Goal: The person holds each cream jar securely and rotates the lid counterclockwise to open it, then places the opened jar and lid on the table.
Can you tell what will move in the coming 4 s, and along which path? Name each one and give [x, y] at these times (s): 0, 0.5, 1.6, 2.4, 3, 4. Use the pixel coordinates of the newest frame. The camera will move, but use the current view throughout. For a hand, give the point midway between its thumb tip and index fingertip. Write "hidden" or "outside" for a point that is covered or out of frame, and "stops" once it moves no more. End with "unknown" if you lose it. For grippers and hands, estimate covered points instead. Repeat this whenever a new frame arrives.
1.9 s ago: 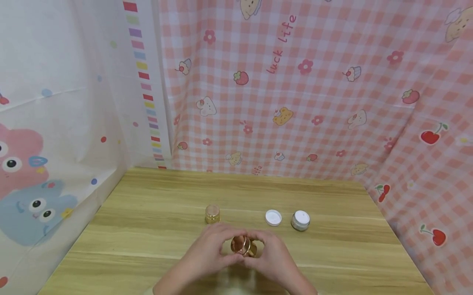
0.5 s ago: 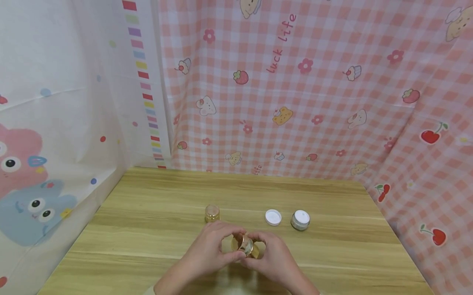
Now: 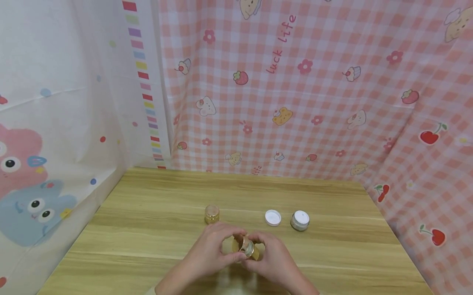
gold jar with pale yellow cream: [252, 252] [252, 250] [260, 248] [262, 246] [260, 239] [254, 223]
gold lid with cream-colored lining: [239, 244] [238, 244] [230, 242] [232, 243] [236, 238] [240, 224]
left hand: [244, 241] [243, 240] [234, 239] [233, 241] [236, 238] [238, 220]
right hand: [241, 247] [241, 249] [253, 246] [256, 243] [257, 237] [249, 222]

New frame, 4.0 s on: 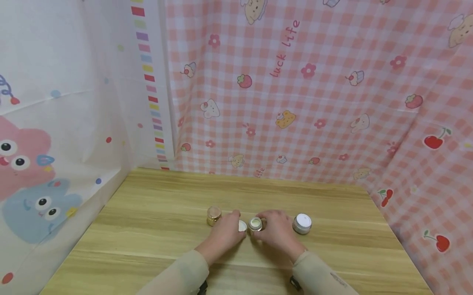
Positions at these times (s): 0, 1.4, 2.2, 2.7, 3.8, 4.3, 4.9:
gold jar with pale yellow cream: [256, 225] [248, 218] stops
gold lid with cream-colored lining: [242, 226] [235, 218] stops
gold jar with white top: [214, 220] [208, 218] [211, 219] [211, 219] [209, 216] [211, 220] [226, 235]
copper-gold lid with white lining: [214, 212] [210, 211] [211, 211] [211, 211] [210, 211] [211, 215] [234, 231]
left hand: [240, 222] [237, 211] [205, 211] [209, 213] [213, 212] [215, 216] [231, 232]
right hand: [251, 223] [249, 213] [244, 241] [233, 238] [233, 238] [234, 238] [230, 234]

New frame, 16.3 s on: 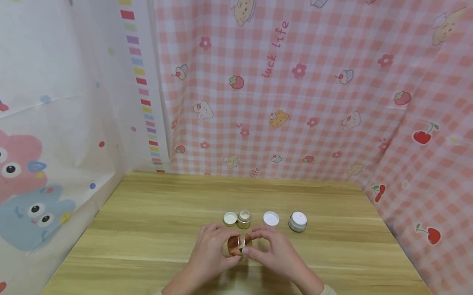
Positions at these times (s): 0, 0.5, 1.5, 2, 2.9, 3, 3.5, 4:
left hand: [240, 241] [240, 241] [238, 243] [238, 244] [238, 244] [238, 244] [237, 245] [229, 241]

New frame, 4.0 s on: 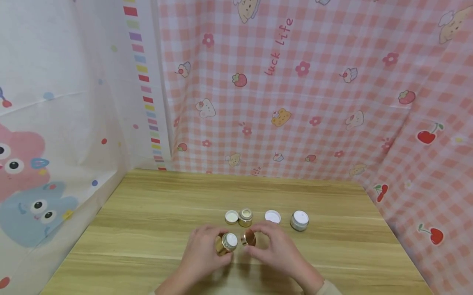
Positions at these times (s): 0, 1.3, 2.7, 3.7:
gold jar with white top: [227, 243] [192, 224] [187, 216] [183, 217]
copper-gold lid with white lining: [249, 238] [213, 231] [201, 218] [195, 223]
left hand: [230, 239] [198, 221] [192, 215] [187, 215]
right hand: [244, 237] [215, 228] [199, 216] [197, 223]

